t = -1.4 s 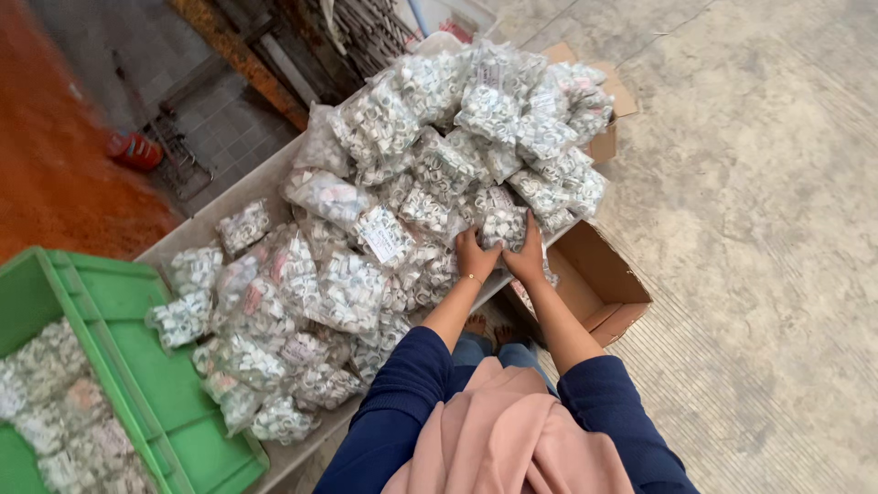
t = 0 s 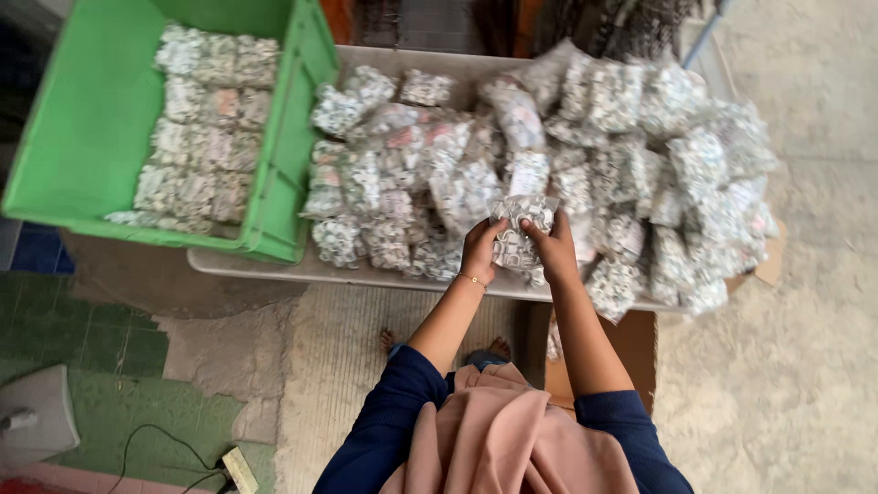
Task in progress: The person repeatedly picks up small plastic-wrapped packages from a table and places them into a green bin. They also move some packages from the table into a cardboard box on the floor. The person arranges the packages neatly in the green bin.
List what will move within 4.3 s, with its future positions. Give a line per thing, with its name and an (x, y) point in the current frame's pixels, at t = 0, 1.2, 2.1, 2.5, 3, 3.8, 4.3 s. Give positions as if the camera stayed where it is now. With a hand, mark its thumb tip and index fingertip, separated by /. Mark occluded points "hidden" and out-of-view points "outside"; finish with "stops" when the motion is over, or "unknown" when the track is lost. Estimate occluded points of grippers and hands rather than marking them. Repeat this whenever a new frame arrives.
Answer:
small plastic bag of white clips: (521, 231) (180, 158) (212, 85) (236, 30) (263, 41) (273, 46) (272, 43)
left hand: (517, 212)/(514, 215) (168, 156)/(179, 155) (212, 97)/(217, 88) (232, 47)/(234, 29) (255, 76)/(255, 32) (264, 86)/(270, 44) (259, 85)/(274, 47)
right hand: (515, 214)/(543, 194) (190, 175)/(180, 142) (212, 137)/(224, 74) (234, 62)/(247, 18) (243, 81)/(267, 35) (254, 85)/(274, 38) (254, 85)/(274, 40)

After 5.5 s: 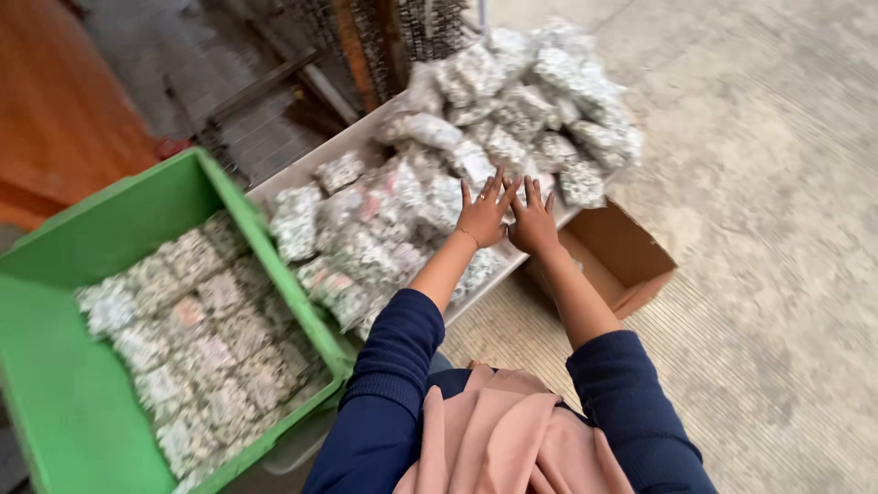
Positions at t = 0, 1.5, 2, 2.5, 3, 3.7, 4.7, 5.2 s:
small plastic bag of white clips: hidden (572, 164) (543, 158) (495, 159) (371, 228) (229, 325) (87, 348) (120, 350)
left hand: (510, 232)/(528, 175) (595, 148)/(579, 153) (557, 132)/(547, 145) (518, 141)/(503, 142) (380, 221)/(385, 234) (181, 335)/(198, 343) (70, 361)/(26, 358) (118, 357)/(97, 333)
right hand: (508, 230)/(499, 176) (577, 163)/(582, 145) (550, 140)/(555, 142) (504, 148)/(506, 136) (374, 226)/(385, 223) (200, 309)/(214, 297) (59, 371)/(38, 337) (85, 368)/(63, 336)

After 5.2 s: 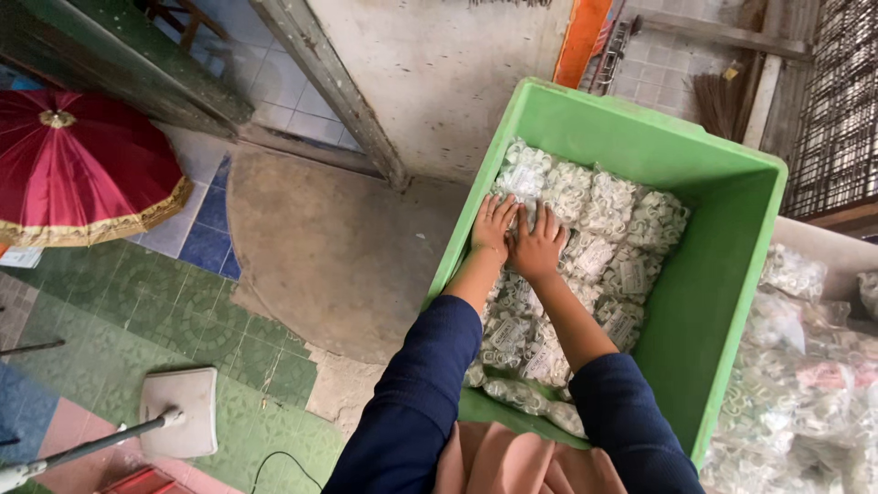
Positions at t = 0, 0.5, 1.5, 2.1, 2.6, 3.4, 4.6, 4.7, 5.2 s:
left hand: (514, 238)/(521, 203) (496, 251)/(518, 212) (525, 283)/(534, 216) (876, 451)/outside outside outside outside outside outside
right hand: (501, 230)/(517, 193) (499, 236)/(513, 201) (529, 254)/(543, 216) (837, 458)/outside outside outside outside outside outside

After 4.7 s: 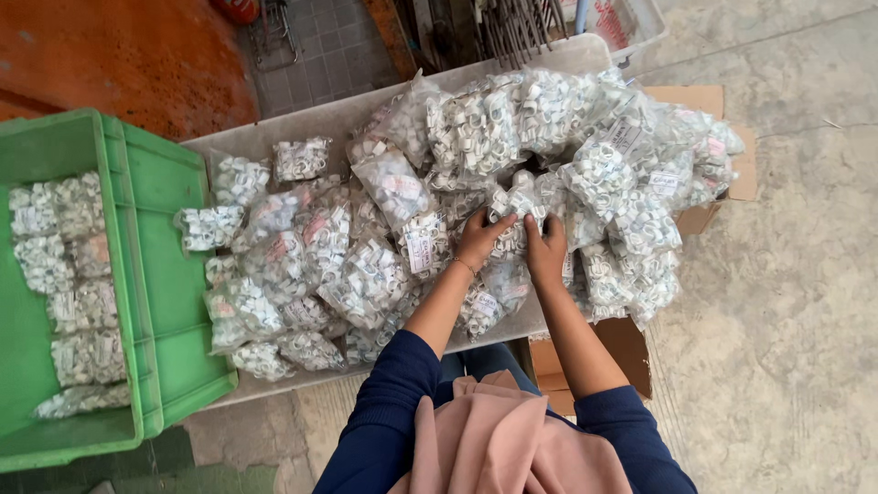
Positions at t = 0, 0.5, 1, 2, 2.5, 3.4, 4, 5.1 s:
small plastic bag of white clips: (519, 210) (507, 226) (426, 249) (75, 360) outside (38, 266) (60, 261) (69, 256)
left hand: (524, 214)/(516, 211) (501, 222)/(497, 249) (412, 256)/(413, 258) (32, 402)/(41, 396) outside (26, 296)/outside (53, 292)/(16, 248) (56, 282)/(29, 253)
right hand: (528, 212)/(537, 212) (526, 224)/(531, 230) (435, 252)/(446, 242) (77, 386)/(49, 365) outside (10, 285)/(3, 249) (24, 295)/(15, 262) (49, 291)/(49, 257)

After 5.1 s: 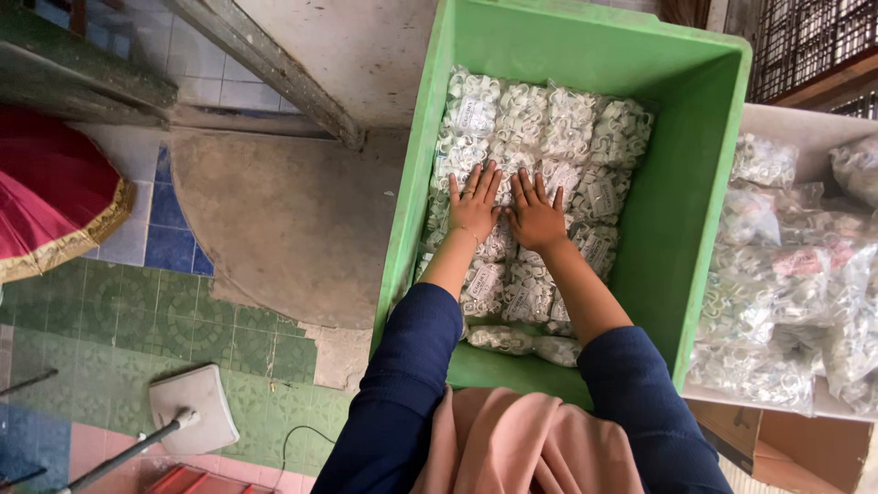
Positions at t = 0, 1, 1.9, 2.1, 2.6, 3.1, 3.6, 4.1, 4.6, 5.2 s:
small plastic bag of white clips: hidden hidden (773, 303) (802, 306) (849, 341) outside (870, 361) (743, 297) (599, 206) (565, 180)
left hand: (507, 203)/(508, 163) (768, 275)/(823, 231) (833, 327)/(784, 291) outside/(830, 326) outside outside outside (804, 343)/(751, 333) (618, 216)/(583, 225) (572, 193)/(546, 168)
right hand: (499, 210)/(508, 172) (747, 273)/(796, 221) (799, 327)/(830, 313) (842, 335)/(857, 318) outside outside outside (836, 323)/(804, 303) (629, 189)/(632, 202) (574, 189)/(610, 161)

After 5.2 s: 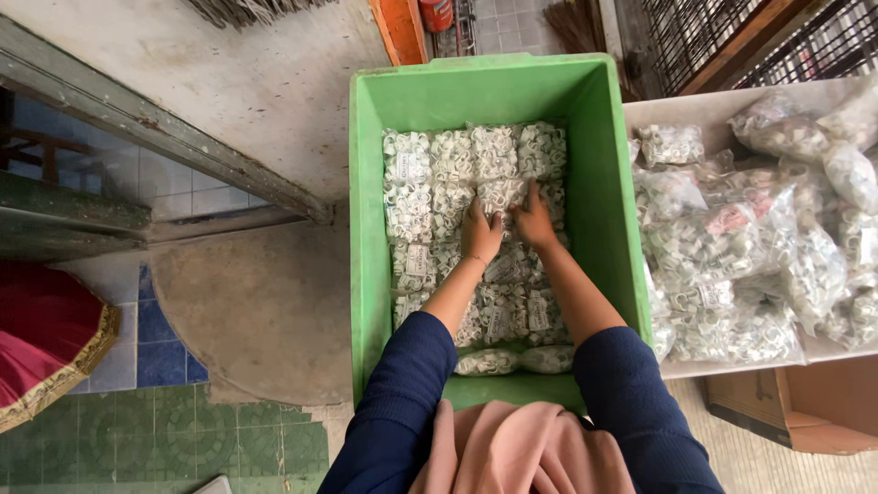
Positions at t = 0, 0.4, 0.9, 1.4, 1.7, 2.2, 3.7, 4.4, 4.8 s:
left hand: (504, 204)/(478, 190) (502, 209)/(501, 174) (508, 213)/(502, 176) (512, 209)/(517, 158) (633, 187)/(653, 138) outside outside outside outside
right hand: (505, 200)/(531, 170) (495, 197)/(500, 169) (494, 203)/(499, 171) (509, 203)/(510, 165) (627, 191)/(635, 139) (877, 270)/outside outside outside outside

